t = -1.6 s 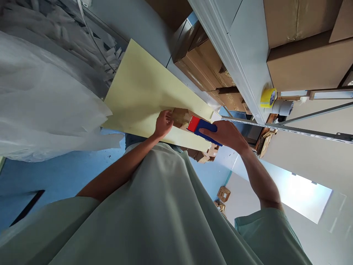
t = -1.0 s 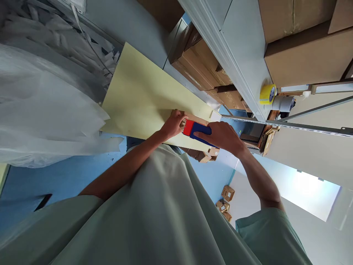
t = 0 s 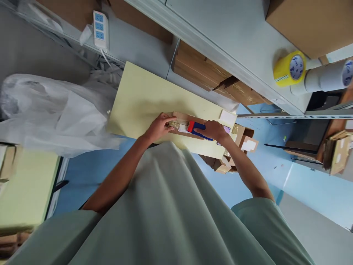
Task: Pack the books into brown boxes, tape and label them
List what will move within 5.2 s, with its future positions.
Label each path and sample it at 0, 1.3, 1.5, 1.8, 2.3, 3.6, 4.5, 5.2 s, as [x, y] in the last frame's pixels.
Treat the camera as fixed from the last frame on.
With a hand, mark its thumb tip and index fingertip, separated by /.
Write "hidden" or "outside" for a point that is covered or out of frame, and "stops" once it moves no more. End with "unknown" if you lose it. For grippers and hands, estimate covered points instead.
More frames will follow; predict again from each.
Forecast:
small brown cardboard box with white labels: [185, 125] [187, 125] [186, 124] [187, 124] [187, 125] [180, 125] [178, 122] [184, 125]
orange and blue tape dispenser: [199, 130] [221, 135] [215, 133] [212, 132] [212, 128] [198, 149] [199, 140] [188, 145]
left hand: [174, 128]/[176, 118] [187, 118]/[169, 109] [186, 119]/[168, 109] [187, 118]/[169, 108] [182, 120]/[169, 113] [177, 127]/[176, 116] [199, 128]/[199, 116] [194, 137]/[200, 134]
right hand: [195, 130]/[203, 127] [219, 135]/[224, 135] [213, 134]/[217, 134] [210, 133]/[211, 136] [213, 127]/[210, 132] [194, 153]/[201, 149] [194, 144]/[200, 140] [183, 150]/[187, 146]

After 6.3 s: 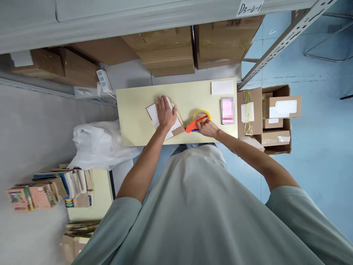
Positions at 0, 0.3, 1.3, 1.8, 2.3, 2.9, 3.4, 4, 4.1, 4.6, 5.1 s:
small brown cardboard box with white labels: [165, 120] [162, 126] [162, 127] [160, 124] [162, 120] [162, 119] [159, 117] [158, 122] stops
orange and blue tape dispenser: [198, 123] [182, 138] [194, 112] [187, 130] [200, 116] [193, 107] [191, 102] [143, 15] outside outside outside
left hand: [176, 103]/[168, 94] [177, 120]/[177, 110] [166, 112]/[161, 107] [177, 121]/[173, 112] [179, 126]/[178, 116] [179, 125]/[178, 116] [179, 125]/[178, 115] [113, 52]/[103, 14] outside [85, 60]/[76, 33] [154, 104]/[155, 101]
right hand: [195, 130]/[197, 122] [185, 142]/[183, 140] [191, 118]/[195, 111] [191, 133]/[189, 131] [200, 122]/[201, 117] [194, 112]/[193, 110] [185, 106]/[192, 103] [113, 18]/[146, 10] outside outside [184, 120]/[182, 126]

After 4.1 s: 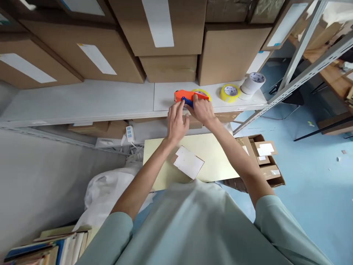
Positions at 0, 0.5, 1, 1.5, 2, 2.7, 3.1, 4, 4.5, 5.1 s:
small brown cardboard box with white labels: [188, 162] [188, 162] [189, 162] [189, 159] [190, 161] [190, 166] [194, 155] stops
orange and blue tape dispenser: [191, 98] [184, 99] [187, 99] stops
left hand: [188, 113]/[185, 100] [170, 128]/[170, 117] [183, 149]/[181, 147] [178, 153]/[177, 154] [182, 162]/[179, 166] [177, 163]/[180, 167] [180, 167]/[181, 161] [216, 141]/[214, 137] [217, 141]/[217, 138] [218, 136]/[217, 137]
right hand: [185, 101]/[195, 97] [179, 100]/[187, 93] [207, 159]/[204, 164] [209, 160]/[205, 160] [203, 158]/[205, 162] [200, 162]/[203, 170] [205, 165]/[206, 161] [233, 136]/[231, 136] [229, 136]/[227, 137] [230, 134]/[229, 137]

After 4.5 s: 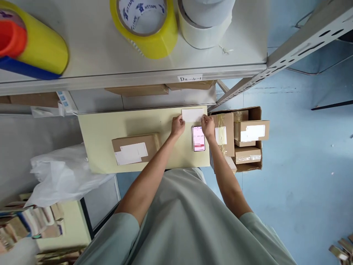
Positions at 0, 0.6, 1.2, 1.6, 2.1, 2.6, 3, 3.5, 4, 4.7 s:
white adhesive label: [192, 115] [192, 115] [201, 113] [211, 113] [224, 129] [199, 156] [169, 171] [98, 192] [26, 236] [24, 219]
left hand: [183, 122]/[185, 117] [183, 116]/[183, 117] [194, 116]/[197, 111] [196, 123]/[204, 111] [200, 123]/[203, 113] [178, 167]/[181, 168] [149, 192]/[151, 192] [77, 214]/[85, 213] [17, 233]/[26, 233] [21, 220]/[26, 222]
right hand: [201, 116]/[200, 117] [201, 115]/[201, 118] [208, 114]/[205, 113] [219, 113]/[215, 116] [235, 131]/[228, 135] [214, 157]/[212, 163] [186, 169]/[190, 173] [108, 194]/[125, 195] [51, 206]/[72, 190] [15, 223]/[28, 223]

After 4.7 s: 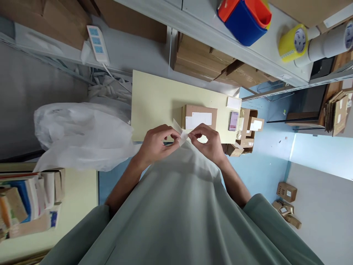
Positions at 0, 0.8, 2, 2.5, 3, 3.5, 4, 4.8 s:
white adhesive label: [184, 135] [207, 109] [221, 122] [217, 126] [205, 125] [200, 119] stops
right hand: [190, 134]/[190, 138] [214, 111]/[213, 118] [224, 130]/[220, 131] [226, 124]/[221, 128] [216, 122]/[215, 127] [210, 117]/[209, 121] [210, 118]/[209, 121] [209, 111]/[205, 112]

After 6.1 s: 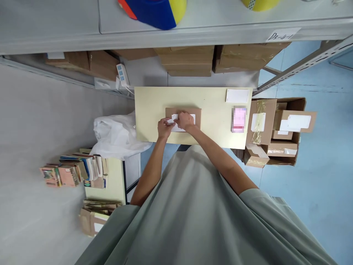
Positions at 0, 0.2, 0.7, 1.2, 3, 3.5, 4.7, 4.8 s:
small brown cardboard box with white labels: [184, 119] [185, 121] [184, 121] [191, 126] [295, 140] [295, 140] hidden hidden
white adhesive label: [177, 124] [176, 126] [180, 124] [190, 125] [298, 140] [298, 140] hidden hidden
left hand: [174, 124]/[170, 119] [175, 127]/[171, 120] [175, 126]/[170, 120] [183, 131]/[169, 126] [278, 173]/[276, 168] [259, 180]/[262, 171] [116, 219]/[121, 216] [102, 221]/[108, 216]
right hand: [175, 120]/[178, 120] [180, 126]/[181, 121] [194, 120]/[197, 124] [205, 125]/[209, 128] [333, 168]/[312, 167] [288, 165]/[276, 161] [106, 213]/[116, 202] [92, 212]/[105, 201]

